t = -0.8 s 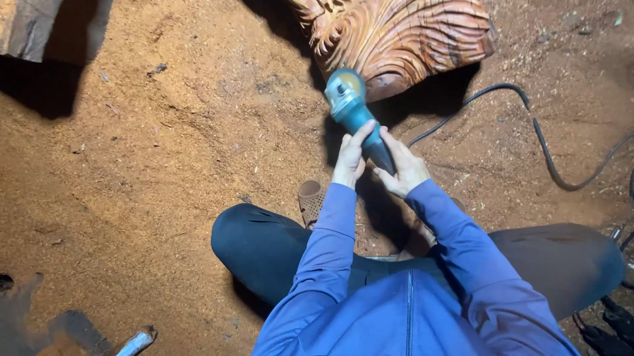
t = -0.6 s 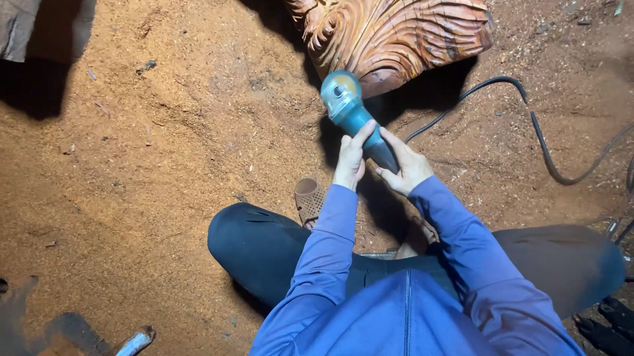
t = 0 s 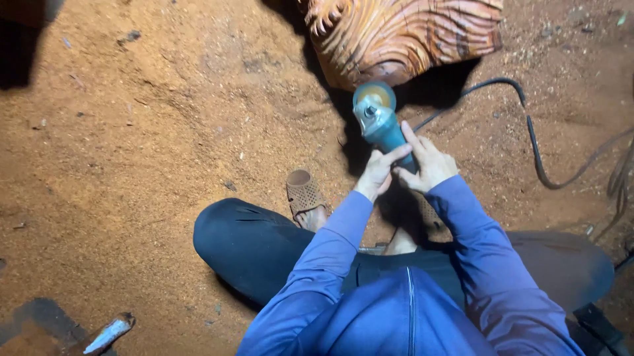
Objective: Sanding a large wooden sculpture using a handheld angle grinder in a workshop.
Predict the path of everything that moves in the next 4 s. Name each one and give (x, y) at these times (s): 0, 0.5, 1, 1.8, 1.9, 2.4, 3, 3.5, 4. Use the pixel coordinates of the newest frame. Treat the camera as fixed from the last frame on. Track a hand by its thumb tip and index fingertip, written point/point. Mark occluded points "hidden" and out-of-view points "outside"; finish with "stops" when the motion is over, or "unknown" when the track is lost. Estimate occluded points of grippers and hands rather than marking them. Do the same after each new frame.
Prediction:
teal corded angle grinder: (385, 131) (379, 125) (383, 120) (392, 118) (387, 121) (378, 125) (388, 118) (400, 113) (385, 123)
left hand: (415, 146)/(408, 136) (391, 131)/(389, 130) (396, 127)/(395, 122) (412, 128)/(409, 127) (406, 131)/(405, 130) (392, 133)/(393, 127) (406, 124)/(404, 126) (426, 119)/(415, 124) (408, 132)/(401, 136)
right hand: (397, 171)/(404, 123) (394, 166)/(391, 124) (396, 162)/(398, 117) (397, 158)/(411, 111) (392, 161)/(403, 114) (389, 165)/(392, 121) (395, 159)/(405, 112) (404, 157)/(422, 108) (394, 163)/(405, 117)

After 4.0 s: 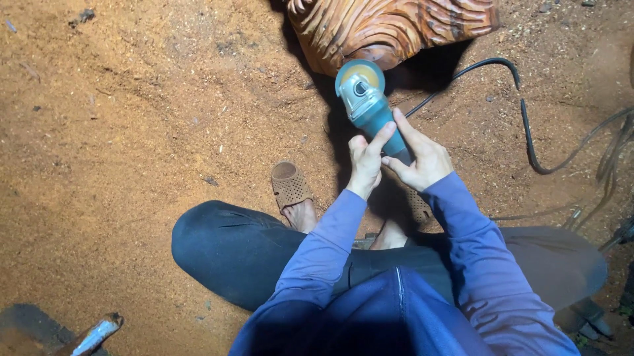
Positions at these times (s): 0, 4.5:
teal corded angle grinder: (373, 117) (209, 74)
left hand: (398, 126)/(391, 129) (240, 79)/(243, 56)

